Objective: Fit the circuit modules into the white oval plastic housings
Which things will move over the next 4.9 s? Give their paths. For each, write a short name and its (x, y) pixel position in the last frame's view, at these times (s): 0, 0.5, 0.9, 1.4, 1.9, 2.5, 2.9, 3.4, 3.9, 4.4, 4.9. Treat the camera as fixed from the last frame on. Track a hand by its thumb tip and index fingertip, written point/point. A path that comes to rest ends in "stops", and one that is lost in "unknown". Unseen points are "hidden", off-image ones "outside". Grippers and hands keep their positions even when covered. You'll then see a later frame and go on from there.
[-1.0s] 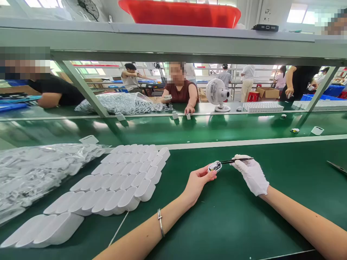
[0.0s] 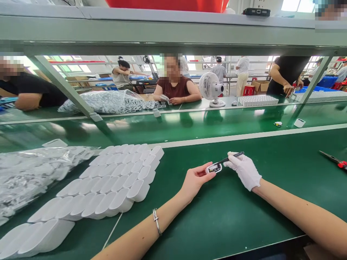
black tweezers: (229, 158) (230, 157) (230, 158) (232, 155) (232, 156) (232, 156) (232, 156) (237, 164) (241, 172) stops
white oval housing with circuit: (214, 168) (213, 166) (215, 165) (215, 164) (217, 165) (218, 164) (217, 166) (208, 172) (227, 126) (208, 130) (208, 130)
white oval housing: (157, 152) (157, 152) (157, 152) (157, 152) (157, 152) (157, 152) (157, 152) (157, 152) (155, 151) (177, 150) (198, 158)
circuit module with white disc: (278, 123) (278, 123) (278, 123) (278, 123) (278, 123) (278, 123) (278, 123) (278, 123) (278, 123) (211, 131) (211, 150)
left hand: (216, 173)/(213, 162) (213, 170)/(212, 161) (213, 169)/(211, 161) (213, 169)/(211, 161) (213, 169)/(211, 161) (213, 168)/(211, 162) (213, 169)/(211, 163) (215, 169)/(216, 165) (173, 158)/(170, 154) (180, 154)/(185, 152) (199, 164)/(205, 155)

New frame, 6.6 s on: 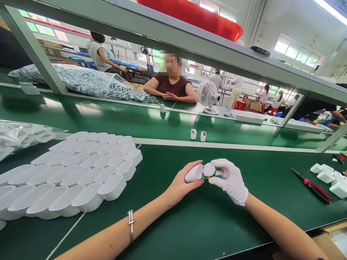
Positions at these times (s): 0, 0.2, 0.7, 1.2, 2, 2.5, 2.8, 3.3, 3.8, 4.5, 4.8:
black tweezers: (227, 180) (227, 180) (227, 180) (227, 180) (227, 180) (227, 180) (227, 180) (227, 180) (227, 178) (222, 162) (223, 162)
white oval housing: (194, 173) (195, 175) (193, 178) (195, 178) (207, 174) (207, 175) (207, 176) (208, 180) (199, 168) (202, 169) (203, 171)
circuit module with white disc: (209, 170) (206, 174) (203, 179) (202, 179) (206, 174) (206, 175) (206, 175) (210, 182) (199, 168) (201, 170) (202, 171)
left hand: (204, 180)/(203, 164) (203, 182)/(201, 170) (201, 184)/(201, 172) (199, 184)/(201, 173) (206, 184)/(206, 165) (207, 180)/(208, 168) (206, 180)/(208, 171) (209, 184)/(206, 175) (200, 169)/(196, 167) (203, 171)/(199, 170) (204, 172)/(200, 172)
right hand: (209, 180)/(213, 164) (208, 185)/(209, 169) (207, 188)/(206, 175) (204, 188)/(198, 179) (207, 183)/(206, 162) (205, 182)/(204, 168) (205, 180)/(203, 170) (210, 192)/(216, 191) (224, 177)/(231, 180) (220, 158)/(219, 161) (221, 159)/(220, 160)

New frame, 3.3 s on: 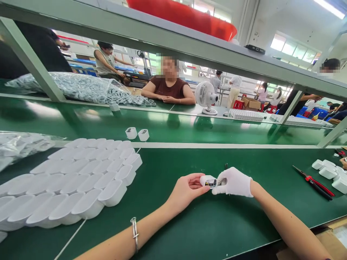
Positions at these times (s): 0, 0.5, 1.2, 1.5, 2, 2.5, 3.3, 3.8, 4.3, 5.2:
black tweezers: (226, 167) (228, 178) (223, 162) (224, 162) (224, 163) (224, 164) (224, 165) (225, 164) (224, 165) (222, 170)
white oval housing: (208, 181) (199, 169) (201, 170) (202, 172) (202, 172) (202, 171) (205, 175) (204, 174) (205, 176) (205, 177)
circuit module with white disc: (210, 183) (199, 169) (202, 171) (203, 172) (203, 172) (203, 171) (205, 176) stops
left hand: (210, 185)/(207, 176) (200, 170)/(196, 168) (202, 172)/(199, 172) (204, 174)/(200, 173) (204, 173)/(200, 173) (204, 174)/(200, 173) (207, 177)/(203, 175) (205, 176)/(201, 175) (206, 178)/(201, 175) (207, 179)/(202, 176)
right hand: (210, 193)/(217, 191) (224, 177)/(231, 180) (220, 159)/(219, 162) (220, 160)/(220, 160) (220, 160)/(220, 161) (218, 161)/(219, 162) (217, 162)/(221, 165) (218, 161)/(221, 163) (216, 162)/(218, 164) (217, 168)/(222, 170)

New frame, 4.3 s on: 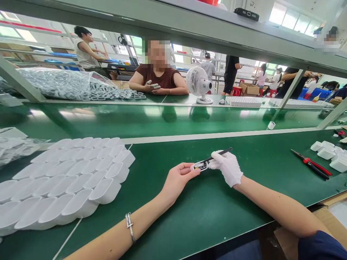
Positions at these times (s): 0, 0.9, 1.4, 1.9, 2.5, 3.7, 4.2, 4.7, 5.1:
black tweezers: (218, 155) (217, 159) (220, 147) (218, 153) (221, 148) (218, 160) (216, 162) (215, 164) (222, 155)
left hand: (201, 169)/(197, 166) (202, 170)/(197, 167) (200, 166)/(196, 164) (201, 169)/(195, 169) (196, 167)/(194, 171) (198, 169)/(204, 171) (204, 175)/(206, 176) (201, 175)/(203, 180) (199, 172)/(201, 173)
right hand: (211, 153)/(213, 154) (213, 158)/(218, 160) (221, 141)/(223, 146) (216, 147)/(217, 149) (221, 144)/(222, 146) (214, 151)/(216, 154) (210, 155)/(212, 157) (210, 156)/(212, 157) (221, 145)/(222, 149)

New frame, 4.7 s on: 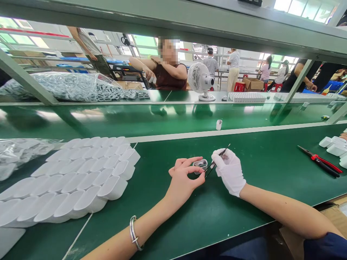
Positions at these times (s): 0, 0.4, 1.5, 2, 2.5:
black tweezers: (217, 161) (224, 153) (230, 144) hidden hidden
right hand: (212, 153)/(215, 154) (223, 142)/(224, 146) (222, 138)/(226, 144) unknown

